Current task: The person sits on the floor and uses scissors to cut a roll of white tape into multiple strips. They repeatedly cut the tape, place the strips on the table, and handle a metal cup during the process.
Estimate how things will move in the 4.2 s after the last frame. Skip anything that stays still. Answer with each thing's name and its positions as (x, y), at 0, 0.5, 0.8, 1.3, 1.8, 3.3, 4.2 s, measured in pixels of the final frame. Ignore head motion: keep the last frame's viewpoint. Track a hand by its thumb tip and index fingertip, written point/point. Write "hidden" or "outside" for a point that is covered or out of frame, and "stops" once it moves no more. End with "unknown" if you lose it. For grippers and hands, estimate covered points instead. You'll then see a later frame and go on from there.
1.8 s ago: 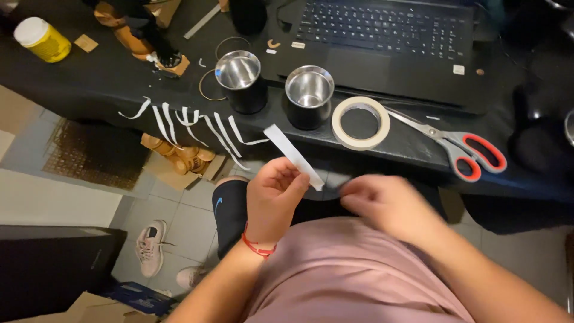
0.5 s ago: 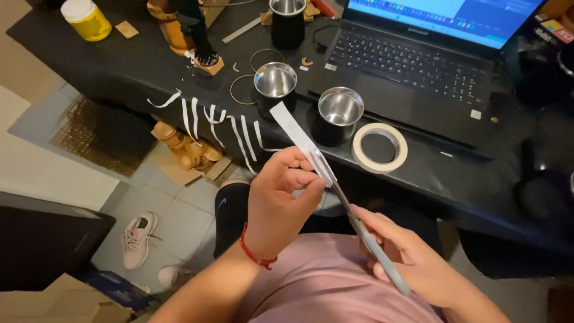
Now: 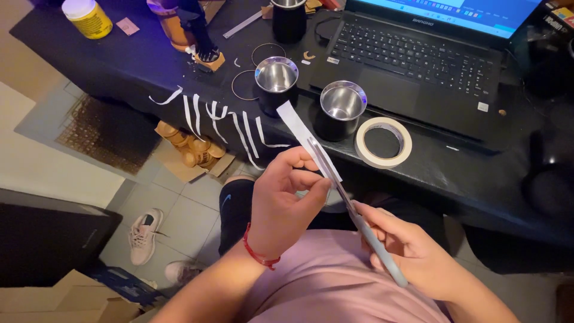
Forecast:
grey and red scissors: (356, 218) (358, 225) (360, 229) (361, 229) (362, 229) (365, 224) (357, 218)
white tape strip: (309, 141) (304, 145) (308, 151) (306, 151) (306, 153) (316, 136) (328, 149)
left hand: (325, 181)/(319, 163) (308, 163)/(315, 173) (311, 166)/(315, 172) (314, 173)/(318, 174) (313, 172)/(318, 175) (335, 184)/(327, 156) (337, 193)/(334, 166)
right hand: (367, 262)/(351, 204) (367, 266)/(350, 213) (371, 270)/(350, 216) (373, 273)/(351, 216) (370, 276)/(354, 217) (376, 273)/(348, 204) (359, 262)/(348, 196)

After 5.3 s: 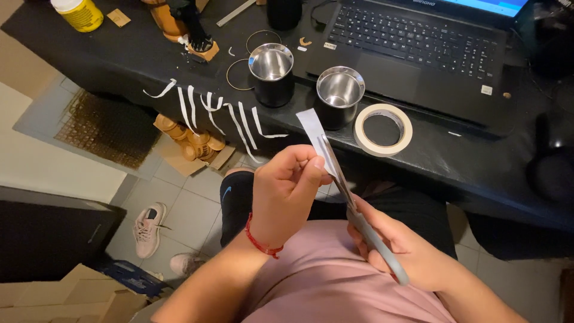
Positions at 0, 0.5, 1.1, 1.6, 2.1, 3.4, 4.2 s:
grey and red scissors: (354, 214) (360, 219) (355, 204) (393, 147) (456, 162) (358, 210) (352, 210)
white tape strip: (317, 141) (309, 155) (279, 168) (367, 178) (341, 162) (300, 134) (297, 132)
left hand: (316, 162)/(322, 172) (313, 167)/(318, 178) (290, 166)/(293, 182) (350, 202)/(348, 202) (340, 208)/(342, 198) (295, 142)/(294, 156) (288, 142)/(293, 156)
right hand: (363, 253)/(344, 194) (374, 263)/(339, 191) (366, 250)/(346, 189) (363, 190)/(386, 140) (384, 189)/(414, 156) (367, 251)/(346, 188) (361, 249)/(340, 188)

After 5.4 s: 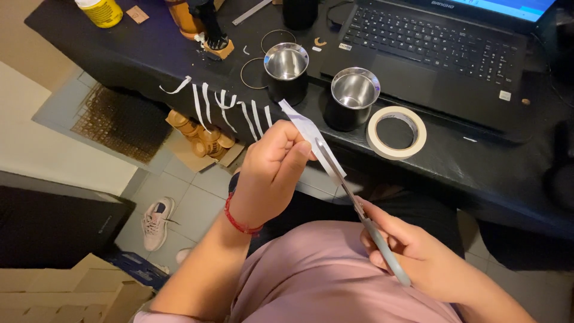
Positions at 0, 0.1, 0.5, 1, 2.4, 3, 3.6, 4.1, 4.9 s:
grey and red scissors: (364, 218) (364, 218) (367, 219) (374, 223) (452, 185) (387, 196) (382, 219) (375, 223) (371, 222)
white tape strip: (312, 139) (312, 140) (315, 141) (318, 141) (338, 153) (308, 134) (332, 143) (324, 143) (324, 148)
left hand: (303, 143)/(306, 158) (303, 143)/(306, 158) (304, 146)/(304, 161) (308, 148)/(308, 162) (340, 184)/(366, 180) (313, 149)/(315, 159) (332, 161)/(326, 175) (324, 162)/(317, 178) (325, 163)/(319, 178)
right hand: (369, 258)/(353, 199) (369, 258)/(353, 200) (371, 257)/(359, 200) (383, 271)/(355, 203) (375, 202)/(412, 172) (380, 243)/(377, 173) (404, 267)/(368, 202) (392, 263)/(361, 204) (379, 268)/(363, 205)

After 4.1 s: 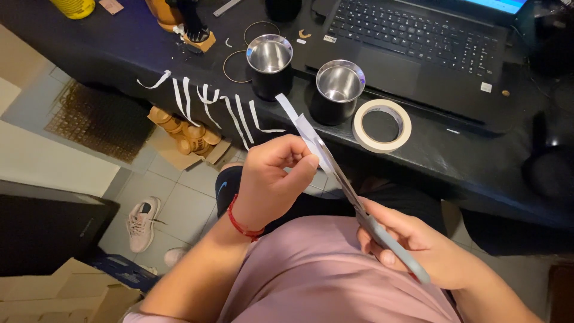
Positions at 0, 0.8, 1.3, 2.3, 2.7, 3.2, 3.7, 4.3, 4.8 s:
grey and red scissors: (364, 216) (360, 216) (357, 216) (354, 217) (387, 210) (389, 202) (391, 208) (389, 207) (430, 216)
white tape strip: (310, 136) (311, 142) (308, 144) (305, 154) (285, 146) (286, 135) (290, 126) (292, 120) (292, 120)
narrow white tape strip: hidden hidden hidden hidden hidden hidden (277, 115) (261, 111) (277, 118)
left hand: (311, 156)/(305, 173) (313, 158)/(307, 172) (297, 145)/(287, 167) (300, 128)/(267, 160) (283, 138)/(285, 147) (280, 130)/(288, 128) (290, 118)/(297, 109) (256, 123)/(269, 91) (271, 116)/(283, 88)
right hand: (381, 256)/(349, 198) (369, 261)/(352, 199) (364, 255)/(349, 198) (363, 258)/(347, 199) (399, 252)/(375, 201) (389, 244)/(376, 194) (390, 246)/(380, 197) (389, 247)/(380, 199) (425, 255)/(424, 201)

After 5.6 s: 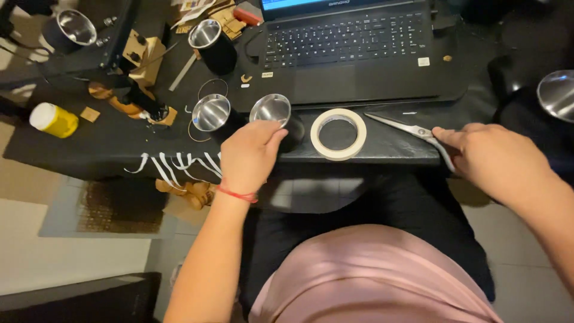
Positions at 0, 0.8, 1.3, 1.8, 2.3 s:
black metal cup: (276, 121) (309, 172) (339, 204) (415, 202) outside
left hand: (280, 132)/(276, 140) (262, 169)/(274, 149) (295, 176)/(311, 184) (391, 182)/(388, 194) (449, 47)/(456, 4)
right hand: (459, 158)/(437, 132) (308, 227)/(329, 140) (371, 263)/(367, 156) (467, 206)/(442, 202) outside

